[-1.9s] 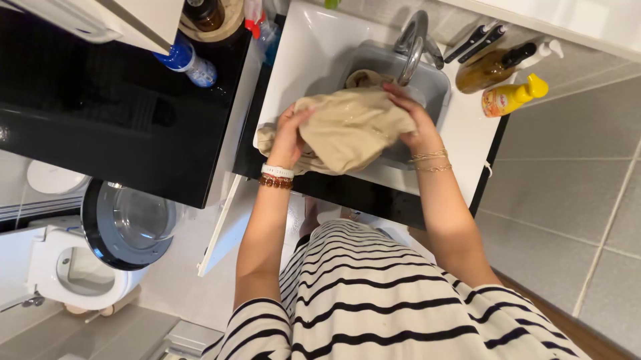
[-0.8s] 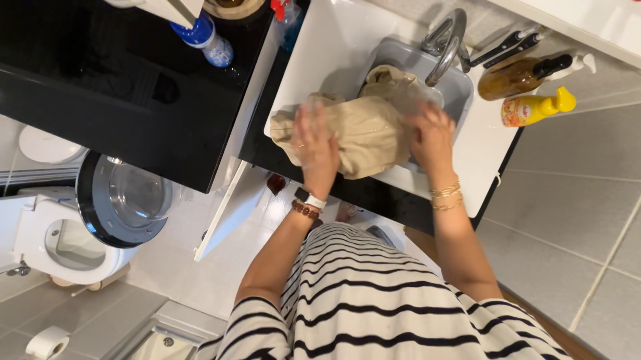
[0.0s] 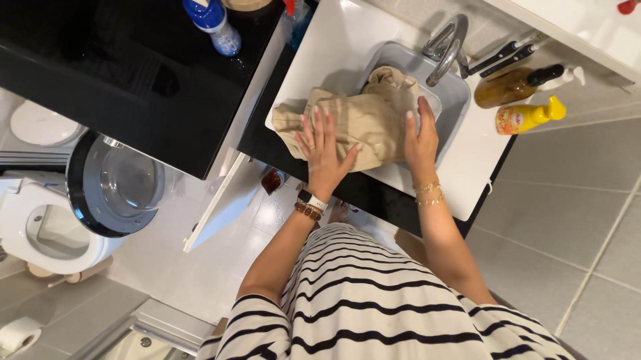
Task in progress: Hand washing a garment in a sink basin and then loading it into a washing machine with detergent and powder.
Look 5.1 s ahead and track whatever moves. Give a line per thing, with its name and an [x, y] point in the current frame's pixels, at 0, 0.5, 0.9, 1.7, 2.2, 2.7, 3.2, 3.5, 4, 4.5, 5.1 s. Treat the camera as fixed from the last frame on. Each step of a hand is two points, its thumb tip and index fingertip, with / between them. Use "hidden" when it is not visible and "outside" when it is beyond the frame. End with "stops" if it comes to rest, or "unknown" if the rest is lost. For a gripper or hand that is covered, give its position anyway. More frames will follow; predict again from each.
beige garment: [359, 124] [353, 110] [356, 104] [360, 115] stops
pink Vanish bottle: hidden hidden hidden [47, 64] [47, 64] [47, 64] [51, 64] [49, 66] [2, 67] outside [68, 205]
gold measuring cup: hidden hidden hidden hidden hidden outside outside outside [51, 44] [34, 49] [34, 49]
left hand: [359, 146]/[326, 111] [376, 156]/[370, 114] [361, 175]/[351, 152] outside outside [5, 114]/outside [22, 65]/outside [12, 71]/outside outside outside [17, 232]/outside
right hand: [409, 116]/[419, 100] [411, 124]/[434, 102] [392, 134]/[397, 135] outside outside outside outside outside [56, 53]/[63, 32] outside outside

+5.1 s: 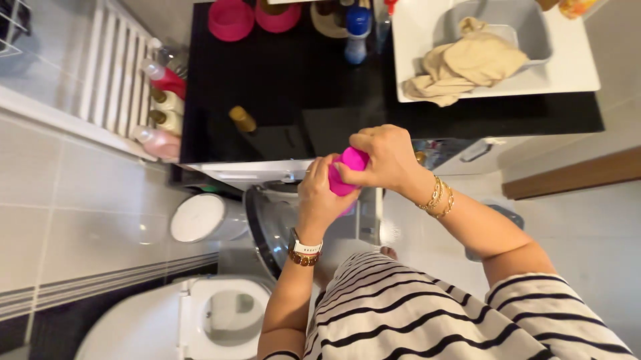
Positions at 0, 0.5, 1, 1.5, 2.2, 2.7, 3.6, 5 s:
pink Vanish bottle: [344, 185] [436, 209] [433, 218] [391, 176] [373, 168] [354, 162] [469, 129] [548, 88]
pink bottle cap: [354, 160] [456, 195] [477, 197] [429, 140] [394, 130] [366, 115] [359, 127] [359, 127]
left hand: [359, 183]/[336, 156] [462, 211]/[444, 184] [459, 218]/[462, 177] [420, 176]/[418, 145] [388, 161]/[383, 133] [366, 160]/[359, 134] [515, 106]/[500, 69] [487, 39]/[492, 31]
right hand: [338, 168]/[365, 155] [447, 208]/[458, 186] [473, 212]/[474, 186] [436, 165]/[415, 130] [405, 144]/[383, 129] [363, 123]/[373, 111] [487, 119]/[476, 106] [564, 64]/[552, 53]

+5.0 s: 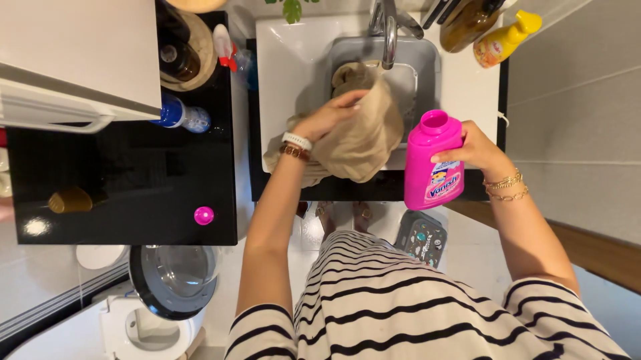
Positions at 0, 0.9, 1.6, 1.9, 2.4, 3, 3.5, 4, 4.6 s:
beige garment: [356, 130] [363, 134] [352, 130] [349, 129] [342, 124] [341, 124] [338, 127] [344, 131] [328, 133]
pink Vanish bottle: [435, 165] [418, 191] [400, 195] [387, 193] [381, 191] [379, 192] [383, 178] [415, 178] [439, 190]
left hand: [358, 108]/[369, 95] [382, 104]/[376, 92] [336, 120]/[330, 113] [335, 131]/[329, 131] [334, 131]/[327, 130] [333, 130]/[327, 129] [334, 128]/[327, 128] [334, 126]/[318, 108] [383, 122]/[362, 96]
right hand: [434, 162]/[428, 141] [418, 189]/[413, 173] [399, 189]/[396, 176] [378, 184]/[375, 174] [367, 179]/[367, 174] [363, 174]/[365, 172] [379, 169]/[381, 159] [419, 174]/[425, 162] [444, 185]/[451, 173]

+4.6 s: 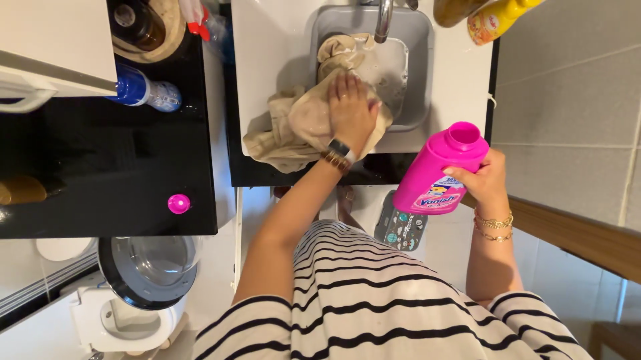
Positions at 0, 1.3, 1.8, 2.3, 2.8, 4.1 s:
beige garment: [320, 112] [317, 102] [334, 105] [331, 103] [340, 107] [336, 104]
pink Vanish bottle: [441, 174] [520, 162] [540, 173] [509, 116] [510, 110] [510, 110]
left hand: [380, 101]/[358, 72] [389, 105]/[380, 88] [372, 117]/[368, 100] [375, 121]/[370, 100] [351, 134]/[344, 99] [306, 94]/[303, 82]
right hand: [445, 169]/[452, 157] [535, 161]/[569, 151] [550, 166]/[574, 165] [513, 111]/[536, 109] [449, 137]/[484, 123] [377, 78]/[387, 77]

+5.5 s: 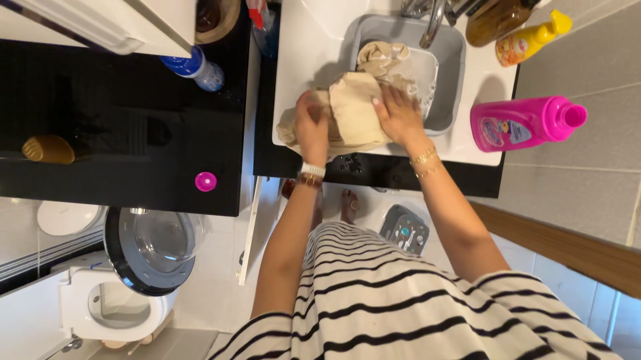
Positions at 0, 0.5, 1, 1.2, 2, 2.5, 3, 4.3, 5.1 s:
beige garment: [356, 108] [348, 107] [359, 106] [359, 111] [386, 85] [353, 79] [325, 100] [366, 77] [370, 87]
left hand: [325, 109]/[312, 96] [335, 137]/[305, 123] [350, 124]/[339, 123] [355, 142]/[337, 126] [339, 105]/[311, 76] [346, 127]/[350, 109] [309, 139]/[317, 127] [342, 114]/[343, 103] [356, 110]/[371, 100]
right hand: [372, 102]/[381, 81] [348, 125]/[370, 89] [378, 106]/[384, 94] [375, 108]/[378, 97] [435, 84]/[419, 81] [398, 65]/[387, 59] [378, 63]/[391, 57] [467, 61]/[451, 59] [389, 105]/[384, 74]

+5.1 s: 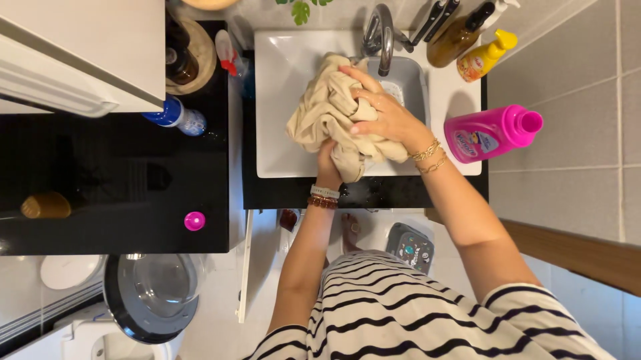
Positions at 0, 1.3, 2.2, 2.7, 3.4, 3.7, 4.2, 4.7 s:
beige garment: [339, 115] [339, 111] [338, 99] [347, 97] [370, 91] [379, 101] [163, 268] [193, 230]
left hand: [333, 136]/[346, 125] [313, 112]/[335, 102] [334, 117]/[327, 101] [333, 116]/[333, 107] [362, 127]/[367, 124] [374, 142]/[369, 126] [182, 293]/[181, 271] [199, 232]/[207, 224]
right hand: [351, 130]/[344, 103] [358, 132]/[359, 90] [368, 118]/[363, 97] [356, 135]/[384, 86] [386, 123]/[399, 99] [385, 145]/[387, 108] [192, 317]/[186, 283] [191, 252]/[193, 233]

